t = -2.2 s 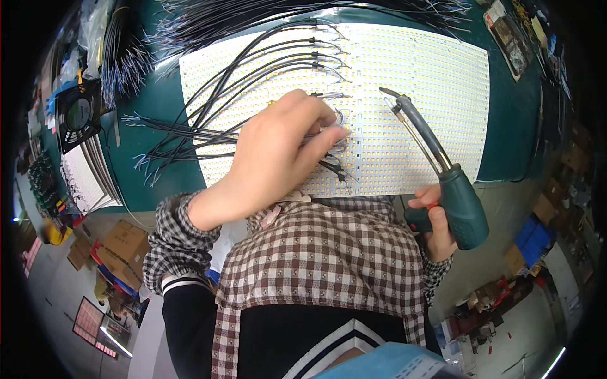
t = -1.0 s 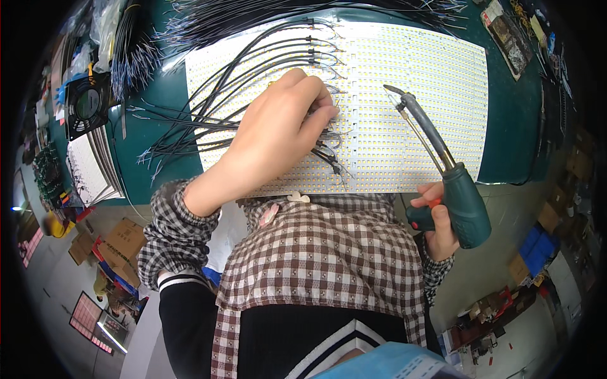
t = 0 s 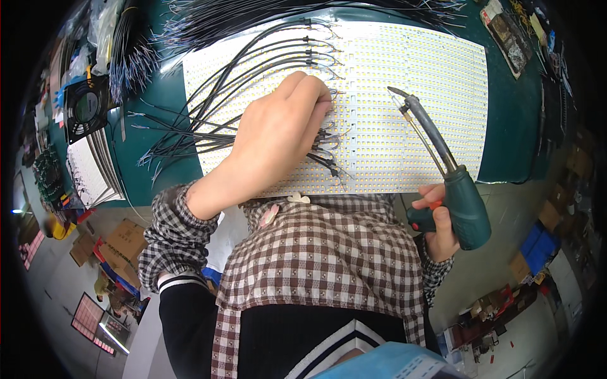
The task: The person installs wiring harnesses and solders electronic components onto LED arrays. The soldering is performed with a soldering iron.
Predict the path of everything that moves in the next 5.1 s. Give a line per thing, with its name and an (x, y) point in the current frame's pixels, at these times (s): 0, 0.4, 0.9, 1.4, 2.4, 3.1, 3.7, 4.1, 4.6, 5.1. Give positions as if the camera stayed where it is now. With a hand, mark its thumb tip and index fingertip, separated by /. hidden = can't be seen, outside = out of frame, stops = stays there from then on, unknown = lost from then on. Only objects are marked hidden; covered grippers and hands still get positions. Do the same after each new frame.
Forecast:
green soldering gun: (458, 182) (457, 185) (441, 188) (439, 188) (427, 189) (432, 190) (445, 185) (447, 188) stops
left hand: (326, 109)/(321, 106) (332, 113)/(329, 106) (335, 110)/(331, 106) (336, 109)/(333, 105) (336, 109)/(333, 105) (341, 111)/(336, 107) (308, 141)/(308, 133) (320, 114)/(322, 108) (325, 120)/(321, 117) (328, 122)/(327, 115)
right hand: (439, 209)/(431, 188) (438, 213)/(431, 191) (421, 216)/(418, 194) (417, 214)/(414, 195) (394, 218)/(420, 179) (398, 218)/(425, 179) (412, 211)/(432, 180) (427, 212)/(422, 201) (429, 210)/(424, 197) (429, 211)/(426, 194)

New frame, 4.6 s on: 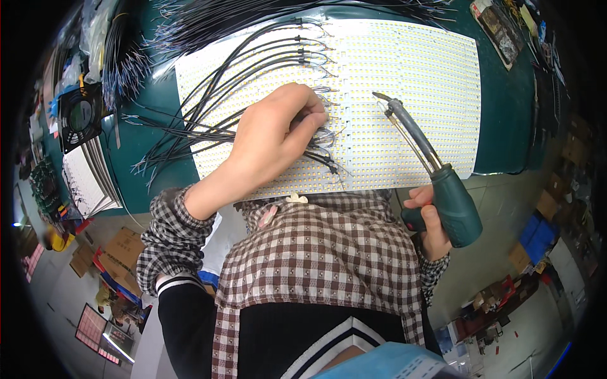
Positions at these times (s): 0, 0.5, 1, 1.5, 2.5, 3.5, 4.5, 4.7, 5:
green soldering gun: (445, 180) (447, 181) (448, 175) (445, 169) (460, 181) (433, 192) (418, 191) (420, 192) (424, 192)
left hand: (319, 119)/(315, 116) (322, 121)/(321, 113) (311, 115)/(319, 107) (333, 133)/(328, 122) (325, 125)/(322, 118) stops
right hand: (427, 204)/(421, 192) (427, 205)/(423, 189) (428, 202)/(424, 181) (427, 189)/(428, 172) (445, 205)/(437, 181) (419, 218)/(412, 199) (389, 221)/(408, 182) (390, 221)/(412, 184) (393, 218)/(415, 183)

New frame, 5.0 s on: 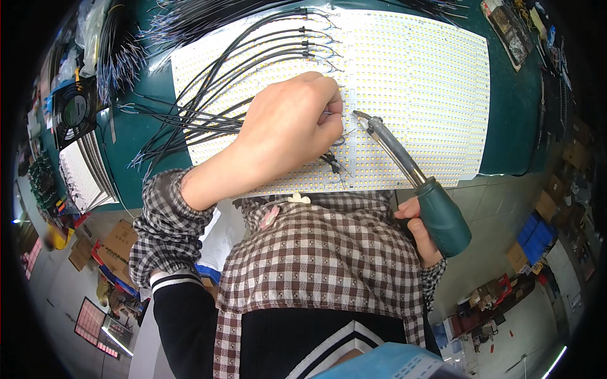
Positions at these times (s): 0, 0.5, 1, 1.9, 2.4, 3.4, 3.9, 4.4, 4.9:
green soldering gun: (430, 192) (442, 188) (446, 192) (450, 195) (451, 194) (426, 204) (418, 203) stops
left hand: (331, 115)/(326, 112) (307, 146)/(312, 132) (301, 146)/(297, 131) (300, 130)/(305, 121) (326, 128)/(329, 119) (328, 127)/(324, 123) (327, 128)/(324, 122) unknown
right hand: (397, 218)/(420, 182) (411, 215)/(424, 188) (428, 220)/(420, 201) (431, 222)/(424, 201) (432, 220)/(425, 197) (392, 227)/(417, 191) (386, 228)/(412, 190) unknown

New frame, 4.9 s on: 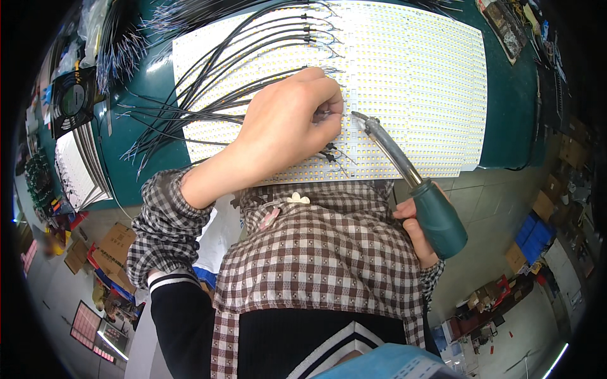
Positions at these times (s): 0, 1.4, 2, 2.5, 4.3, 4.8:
green soldering gun: (426, 194) (465, 182) (452, 198) (441, 200) (423, 207) (451, 186)
left hand: (332, 116)/(329, 111) (333, 138)/(328, 129) (327, 124)/(326, 117) (332, 128)/(329, 122) (337, 132)/(333, 125) (336, 127)/(331, 120)
right hand: (394, 221)/(419, 181) (446, 204)/(438, 190) (434, 221)/(429, 198) (424, 222)/(419, 197) (389, 231)/(415, 192) (429, 202)/(422, 205)

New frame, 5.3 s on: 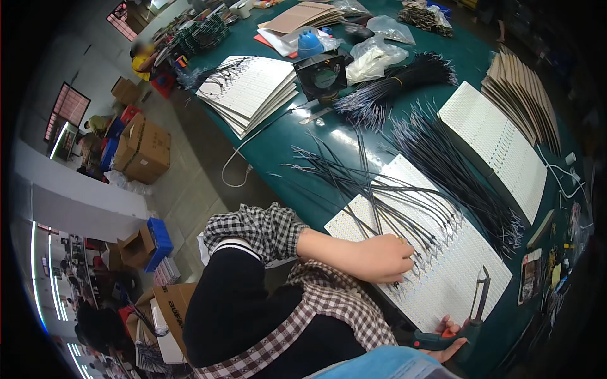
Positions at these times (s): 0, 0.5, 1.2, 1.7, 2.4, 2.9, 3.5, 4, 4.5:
green soldering gun: (470, 327) (462, 334) (447, 359) (470, 337) (444, 356) (436, 360) (417, 353) (403, 351) (402, 348)
right hand: (466, 341)/(469, 320) (457, 347)/(454, 328) (436, 371)/(431, 349) (454, 345)/(458, 335) (431, 368)/(444, 343) (419, 373)/(436, 348) (398, 363)/(403, 347) (379, 353)/(401, 344) (373, 347)/(396, 339)

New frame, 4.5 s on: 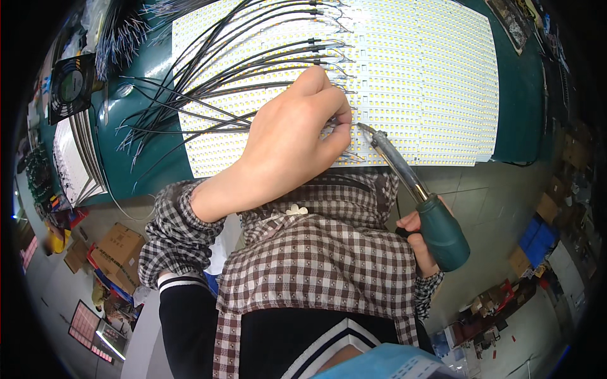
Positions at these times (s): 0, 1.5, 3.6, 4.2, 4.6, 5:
green soldering gun: (432, 208) (450, 212) (423, 216) (443, 213) stops
right hand: (397, 235)/(416, 199) (431, 237)/(426, 216) (389, 244)/(417, 200) (416, 243)/(427, 204) (429, 240)/(423, 218) (420, 246)/(434, 201)

